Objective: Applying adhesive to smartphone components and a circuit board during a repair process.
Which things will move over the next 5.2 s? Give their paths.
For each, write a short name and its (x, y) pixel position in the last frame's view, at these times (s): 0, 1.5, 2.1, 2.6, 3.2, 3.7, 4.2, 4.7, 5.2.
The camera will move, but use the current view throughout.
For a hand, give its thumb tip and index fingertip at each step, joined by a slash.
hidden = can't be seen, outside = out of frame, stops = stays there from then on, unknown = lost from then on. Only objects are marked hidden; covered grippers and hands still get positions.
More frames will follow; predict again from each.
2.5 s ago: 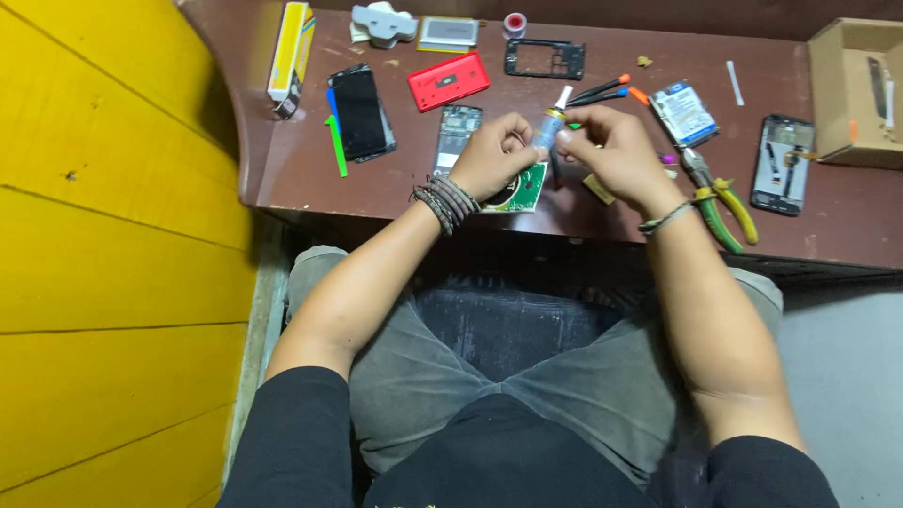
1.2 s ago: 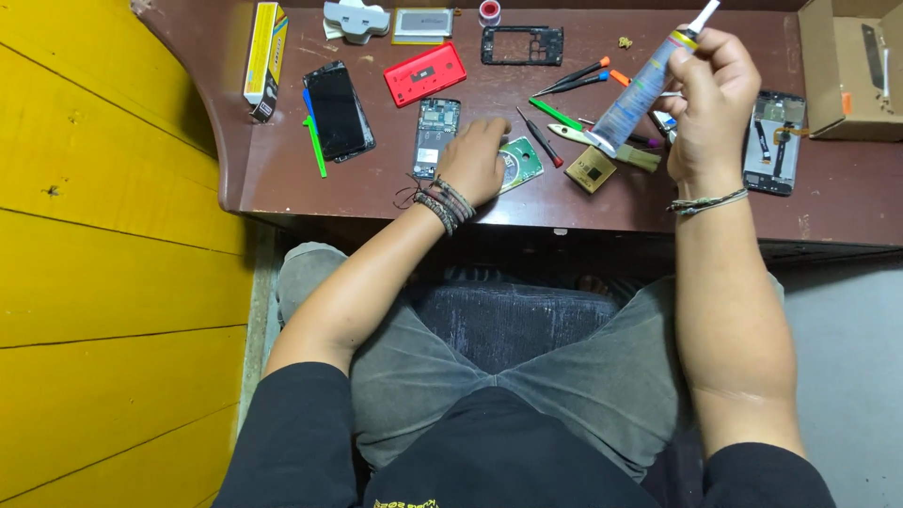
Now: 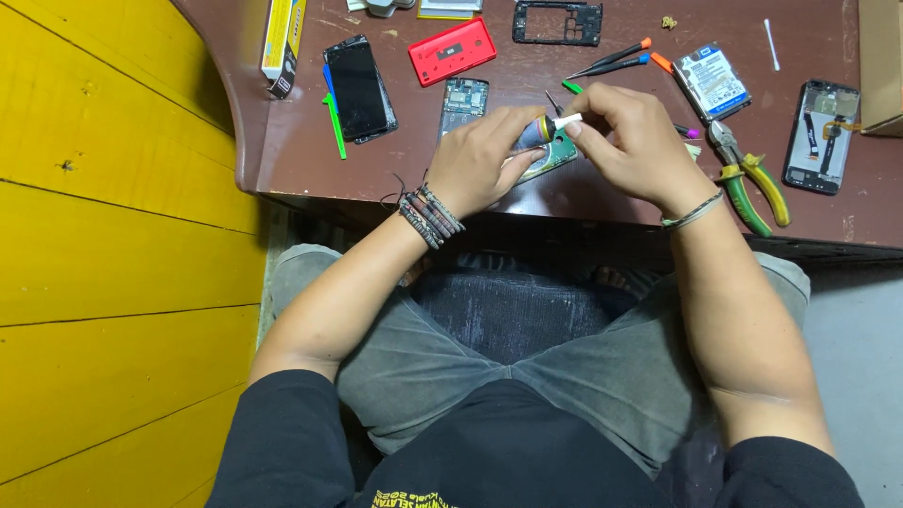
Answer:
white glue tube cap: (567, 121) (571, 123) (592, 113) (597, 114) (630, 123) (630, 109) (593, 119) stops
green and silver phone back cover: (542, 155) (542, 155) (542, 155) (536, 154) (539, 150) (548, 129) stops
left hand: (539, 152)/(542, 113) (531, 155)/(536, 116) (530, 150)/(530, 114) (524, 151)/(515, 133) (541, 172)/(527, 133) (554, 157)/(527, 116) (563, 167)/(541, 114) (562, 169)/(542, 123) (561, 169)/(541, 123)
right hand: (570, 126)/(574, 126) (575, 123)/(575, 120) (595, 109)/(595, 110) (607, 113)/(606, 114) (640, 122)/(637, 122) (633, 108)/(633, 101) (598, 116)/(595, 109) stops

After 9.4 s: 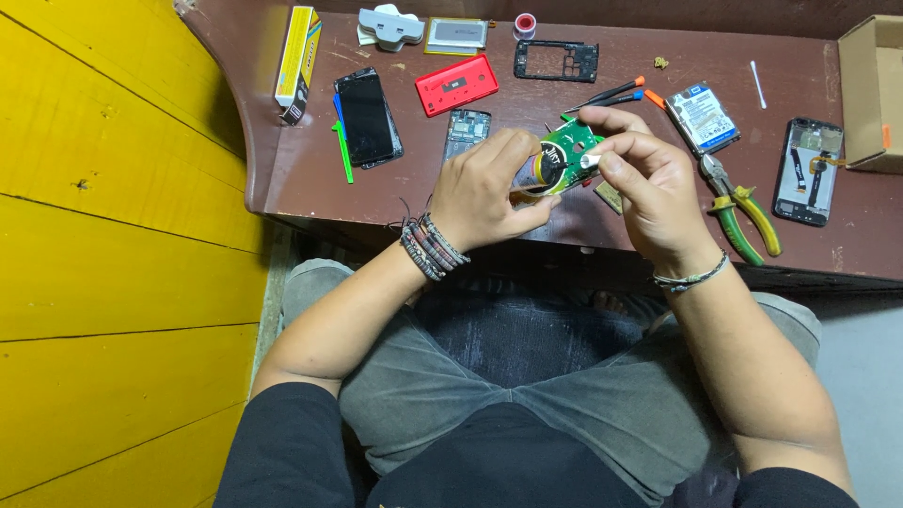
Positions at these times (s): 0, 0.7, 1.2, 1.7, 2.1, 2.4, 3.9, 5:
glue tube: (529, 171) (527, 169) (515, 158) (516, 157) (516, 159) (518, 160) (514, 160) (488, 125)
white glue tube cap: (590, 161) (591, 161) (631, 131) (623, 147) (614, 148) (612, 150) (624, 146) (534, 177)
green and silver phone back cover: (555, 164) (554, 162) (544, 147) (543, 147) (543, 147) (544, 148) (544, 149) (521, 118)
left hand: (553, 197)/(537, 159) (553, 198)/(535, 158) (547, 187)/(524, 144) (543, 186)/(521, 145) (543, 184)/(521, 145) (545, 186)/(523, 145) (542, 188)/(521, 146) (526, 159)/(493, 117)
right hand: (598, 158)/(584, 159) (601, 158)/(587, 159) (638, 134)/(633, 125) (622, 149)/(625, 134) (613, 151)/(616, 136) (613, 151)/(615, 136) (624, 152)/(624, 136) (545, 184)/(547, 177)

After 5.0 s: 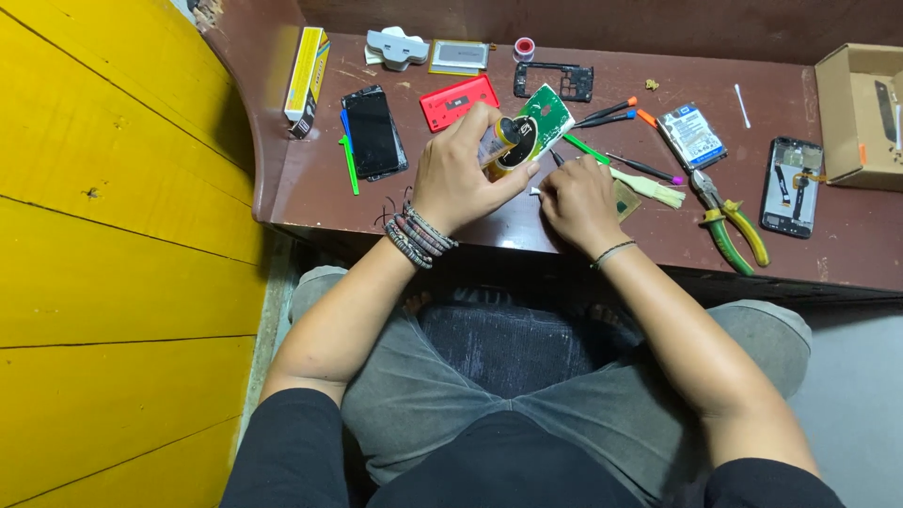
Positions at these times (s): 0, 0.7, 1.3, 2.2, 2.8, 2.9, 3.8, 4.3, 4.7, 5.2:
glue tube: (497, 138) (539, 122) (601, 105) (627, 176) (628, 173) (647, 167) (713, 142) (677, 145) (660, 152) (659, 153)
green and silver phone back cover: (528, 133) (559, 102) (559, 100) (554, 168) (554, 176) (553, 177) (544, 180) (550, 182) stops
left hand: (532, 170)/(502, 131) (558, 141)/(536, 114) (569, 137)/(538, 96) (535, 144)/(568, 138) (545, 159)/(563, 111) (547, 161)/(564, 115) (540, 164)/(559, 122) stops
right hand: (545, 197)/(547, 190) (529, 140)/(551, 122) (632, 94)/(650, 88) (632, 136)/(619, 130) (647, 133)/(638, 127) (670, 127)/(663, 120) (676, 145)/(673, 93) (631, 141)/(633, 116) (612, 146)/(621, 116) (606, 152)/(619, 121)

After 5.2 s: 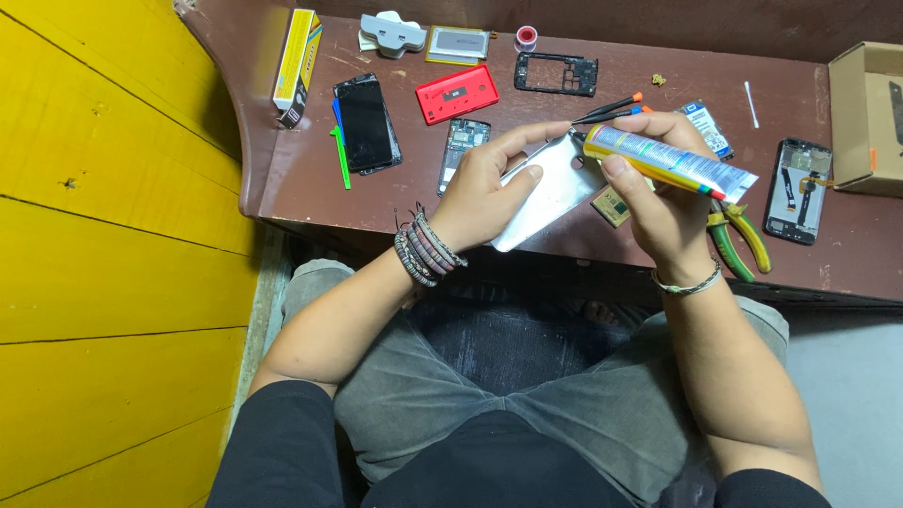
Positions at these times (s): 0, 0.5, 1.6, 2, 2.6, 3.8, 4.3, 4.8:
glue tube: (662, 161) (645, 176) (628, 190) stops
right hand: (606, 158)/(621, 124) (589, 158)/(615, 124) (576, 163)/(612, 148) stops

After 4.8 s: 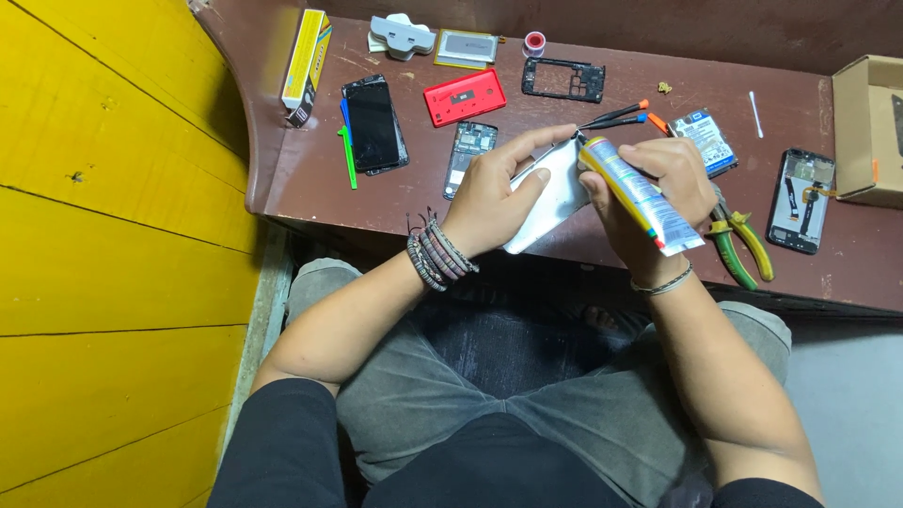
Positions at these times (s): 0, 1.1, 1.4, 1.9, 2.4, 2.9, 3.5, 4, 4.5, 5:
glue tube: (635, 193) (633, 196) (635, 193) (630, 195) (640, 194) (650, 196) (648, 193) (681, 178) (716, 151) (722, 151)
right hand: (586, 169)/(621, 152) (583, 170)/(617, 155) (588, 167)/(621, 151) (583, 167)/(621, 152) (587, 171)/(624, 152) (593, 169)/(632, 149) (591, 171)/(632, 151) (640, 161)/(662, 143) (685, 134)/(685, 130) (692, 138)/(686, 131)

